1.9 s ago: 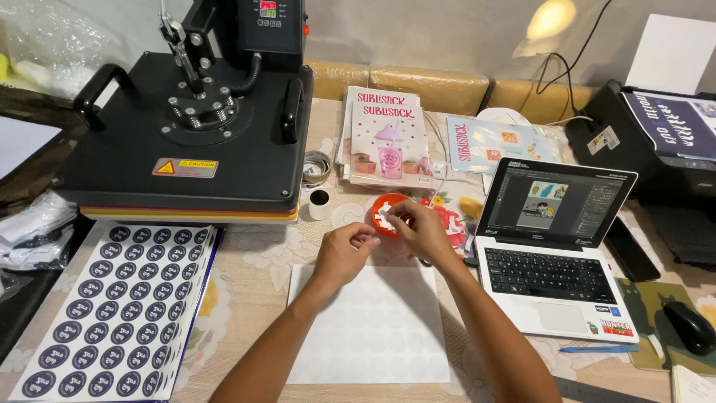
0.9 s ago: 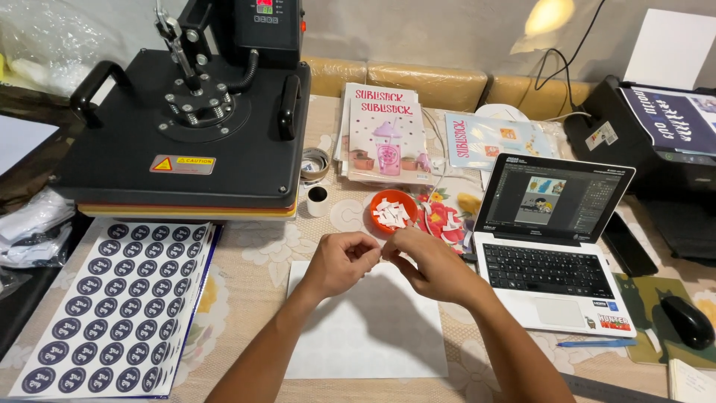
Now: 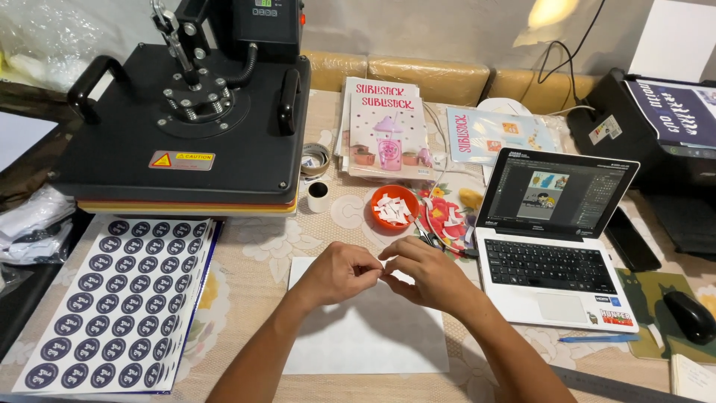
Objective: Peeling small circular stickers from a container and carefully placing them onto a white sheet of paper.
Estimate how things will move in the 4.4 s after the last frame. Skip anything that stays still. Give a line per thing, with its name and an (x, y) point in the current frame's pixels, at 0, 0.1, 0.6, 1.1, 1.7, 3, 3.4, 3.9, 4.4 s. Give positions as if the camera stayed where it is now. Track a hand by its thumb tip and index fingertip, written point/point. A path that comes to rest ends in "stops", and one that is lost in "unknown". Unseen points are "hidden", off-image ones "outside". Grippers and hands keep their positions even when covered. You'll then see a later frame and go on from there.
small white adhesive strip: (383, 265) (383, 264) (381, 279) (389, 275) (397, 269) (400, 259) (394, 258) (384, 243) (363, 241)
left hand: (379, 273)/(384, 276) (381, 272)/(380, 277) (371, 228)/(365, 236) (446, 216)/(452, 216) (359, 252)/(357, 241) (341, 302)/(346, 258) (340, 299)/(349, 259) (349, 270)/(353, 255) (356, 261)/(356, 250)
right hand: (386, 274)/(388, 274) (386, 274)/(385, 273) (388, 295)/(388, 292) (386, 300)/(385, 294) (403, 279)/(400, 270) (398, 265)/(405, 258) (392, 259)/(402, 254) (384, 248)/(384, 241) (371, 245)/(365, 236)

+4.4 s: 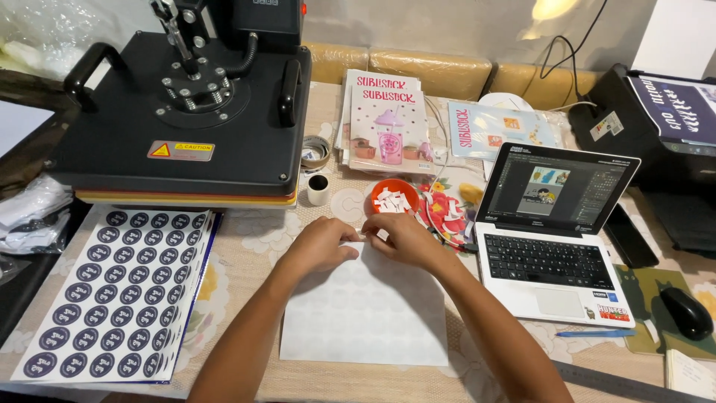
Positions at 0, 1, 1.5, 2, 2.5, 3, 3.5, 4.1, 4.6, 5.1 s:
right hand: (371, 239)/(366, 231) (365, 234)/(363, 242) (359, 236)/(364, 243) (361, 239)/(366, 244) (363, 250)/(362, 237) (364, 233)/(358, 232) (362, 246)/(356, 233) (358, 253)/(348, 231) (358, 253)/(347, 233) (356, 260)/(350, 236)

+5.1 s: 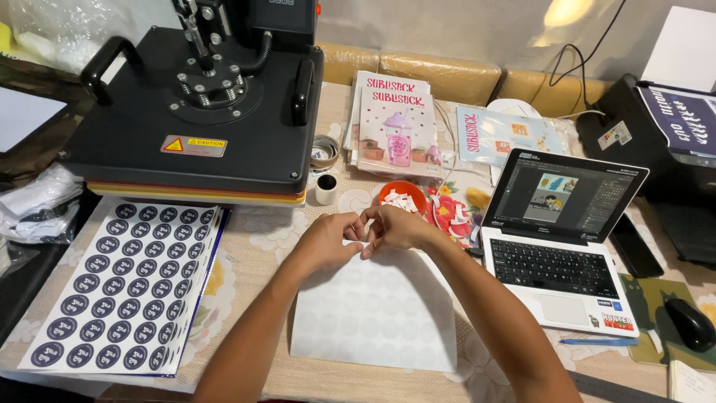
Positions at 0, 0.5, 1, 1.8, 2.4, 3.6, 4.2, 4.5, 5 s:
white sheet with faint circles: (375, 305) (367, 297) (366, 299) (369, 289) (352, 297) stops
left hand: (359, 251)/(359, 241) (330, 253)/(329, 234) (311, 255)/(304, 242) (302, 284)/(297, 237) (292, 290)/(284, 263) (387, 254)/(379, 244) (385, 255)/(379, 244) (386, 255)/(379, 244) (393, 229)/(387, 219)
right hand: (363, 260)/(357, 236) (417, 272)/(422, 253) (436, 283)/(448, 260) (433, 295)/(432, 271) (414, 315)/(416, 283) (403, 201)/(402, 194) (399, 189)/(395, 185) (405, 191)/(401, 183) (412, 186)/(409, 180)

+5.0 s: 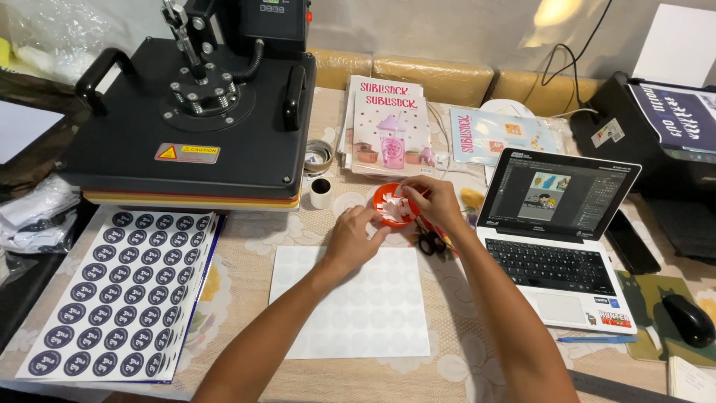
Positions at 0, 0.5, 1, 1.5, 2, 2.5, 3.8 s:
small white adhesive strip: (398, 190) (402, 198) (393, 220) (422, 270) (420, 306) (416, 297) (424, 253)
left hand: (386, 231)/(381, 222) (403, 211)/(396, 194) (395, 227)/(388, 212) (412, 232)/(402, 216) (457, 199)/(465, 180) (362, 283)/(347, 260) (376, 265)/(374, 251)
right hand: (405, 188)/(401, 182) (405, 185)/(403, 174) (398, 223)/(397, 208) (423, 279)/(422, 265) (426, 316)/(421, 305) (420, 309)/(419, 290) (419, 274)/(421, 256)

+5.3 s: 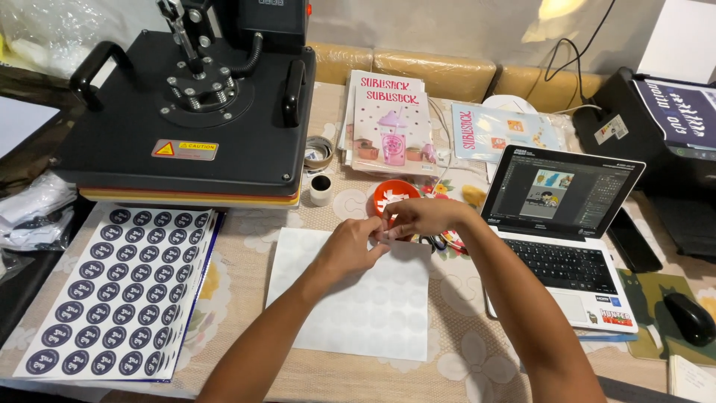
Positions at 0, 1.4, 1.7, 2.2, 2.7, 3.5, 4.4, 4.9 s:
left hand: (386, 251)/(378, 242) (377, 247)/(378, 245) (372, 244)/(375, 244) (368, 244)/(373, 247) (367, 244)/(373, 248) (366, 243)/(371, 246) (371, 243)/(369, 237) (338, 241)/(344, 233)
right hand: (391, 232)/(381, 225) (391, 256)/(387, 240) (386, 258)/(383, 241) (382, 251)/(383, 240) (383, 250)/(387, 244) (388, 248)/(388, 240) (393, 243)/(390, 241) (415, 250)/(416, 238)

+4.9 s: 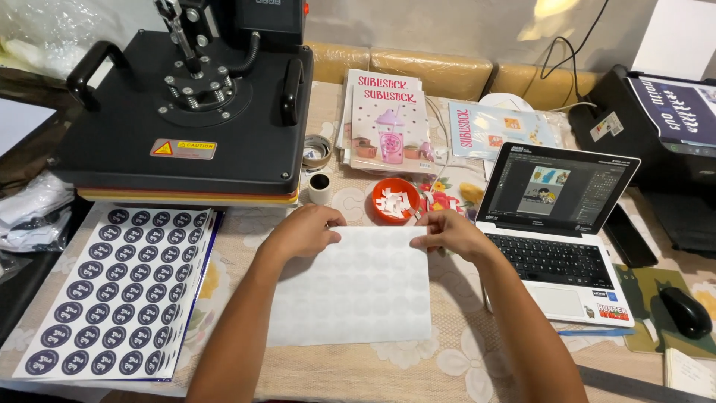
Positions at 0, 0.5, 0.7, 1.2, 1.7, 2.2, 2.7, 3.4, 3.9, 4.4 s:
white sheet with faint circles: (351, 283) (355, 265) (358, 259) (384, 238) (393, 240) (385, 249) (358, 233) (357, 214) (371, 221) (364, 292)
left hand: (336, 239)/(342, 230) (336, 227)/(337, 217) (330, 221)/(332, 213) (323, 227)/(319, 217) (342, 264)/(335, 252) (331, 260)/(336, 262) (299, 251)/(306, 252) (303, 237)/(307, 236) (321, 239)/(321, 227) (327, 296)/(316, 301)
right hand: (413, 248)/(414, 235) (419, 251)/(427, 200) (419, 251)/(426, 210) (463, 236)/(468, 219) (435, 258)/(450, 225) (442, 253)/(452, 226) (414, 283)/(419, 243) (418, 271)/(418, 265) (419, 288)/(428, 272) (367, 376)/(376, 300)

